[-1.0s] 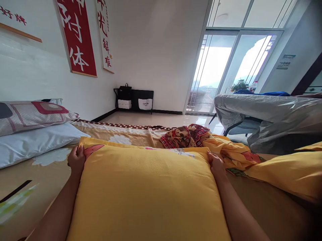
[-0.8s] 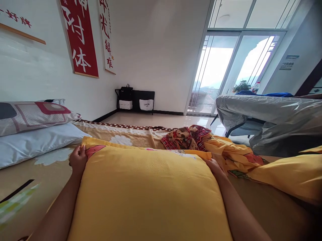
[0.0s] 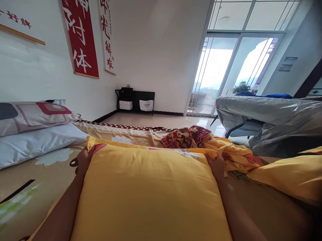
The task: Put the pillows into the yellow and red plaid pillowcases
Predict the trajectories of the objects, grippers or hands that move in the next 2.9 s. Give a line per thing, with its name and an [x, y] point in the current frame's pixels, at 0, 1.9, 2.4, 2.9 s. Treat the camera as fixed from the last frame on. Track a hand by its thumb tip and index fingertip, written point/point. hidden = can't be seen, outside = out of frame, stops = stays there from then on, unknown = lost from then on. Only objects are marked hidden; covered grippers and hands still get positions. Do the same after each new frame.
yellow pillow: [151, 194] hidden [158, 232] [152, 203]

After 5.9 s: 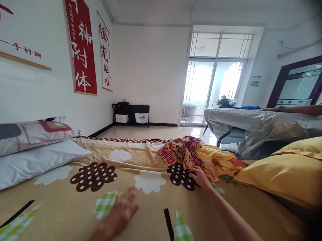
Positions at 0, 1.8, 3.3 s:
red plaid pillowcase: [180, 151] [149, 207] [154, 181]
left hand: [134, 205]/[137, 189] [120, 190]/[127, 179] unknown

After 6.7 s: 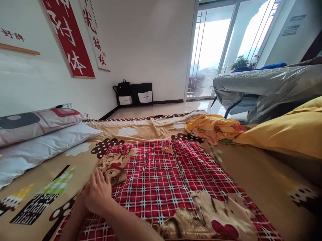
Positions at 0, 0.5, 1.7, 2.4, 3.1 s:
red plaid pillowcase: [158, 186] [152, 188] [154, 181] [151, 174] [157, 168]
left hand: [96, 194]/[99, 183] [100, 186]/[100, 176] [108, 167]/[111, 159] [120, 151]/[117, 147] [119, 152]/[119, 149]
right hand: [81, 189]/[89, 173] [164, 159]/[167, 152] [147, 171]/[146, 159] [155, 145]/[158, 141] [188, 147]/[188, 142]

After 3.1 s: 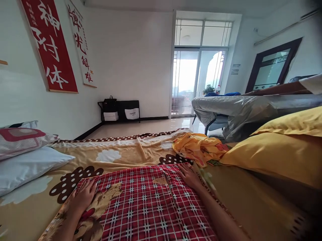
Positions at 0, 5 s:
red plaid pillowcase: [143, 206] outside

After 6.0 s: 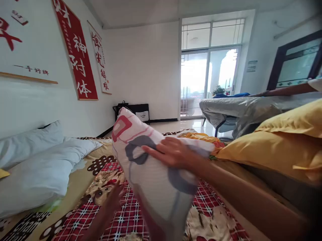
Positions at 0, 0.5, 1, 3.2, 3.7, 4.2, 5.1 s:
red plaid pillowcase: [131, 211] [131, 211] [131, 211] hidden [112, 204] [109, 205] [115, 201]
white pillow with pink and gray pattern: [158, 171] [177, 154] hidden [210, 183] [217, 188] [220, 189] [223, 193]
left hand: [125, 185]/[127, 179] [115, 164]/[123, 161] unknown
right hand: [156, 150]/[143, 147] [216, 131]/[203, 123] [201, 123]/[197, 120] [179, 156]/[172, 153] [165, 175]/[162, 173] [166, 180]/[160, 170] unknown

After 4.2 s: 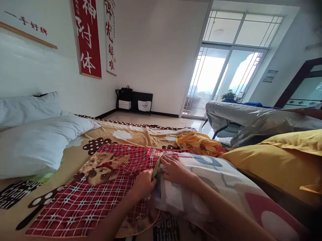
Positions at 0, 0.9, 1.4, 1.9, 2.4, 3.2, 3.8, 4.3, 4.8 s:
red plaid pillowcase: [103, 187] [111, 186] [111, 185] [108, 185] [109, 184] [105, 183] [108, 183] [110, 183] [106, 183]
white pillow with pink and gray pattern: [221, 194] [223, 199] [224, 201] [228, 200] [206, 194] [186, 192] [176, 191] [180, 180] [174, 181]
left hand: [154, 180]/[155, 177] [164, 163]/[159, 167] [160, 177]/[155, 182] [165, 163]/[162, 159] [172, 154]/[171, 155] [127, 195]/[129, 191] [128, 200]/[130, 200] [136, 191]/[138, 190] [145, 193]/[148, 201]

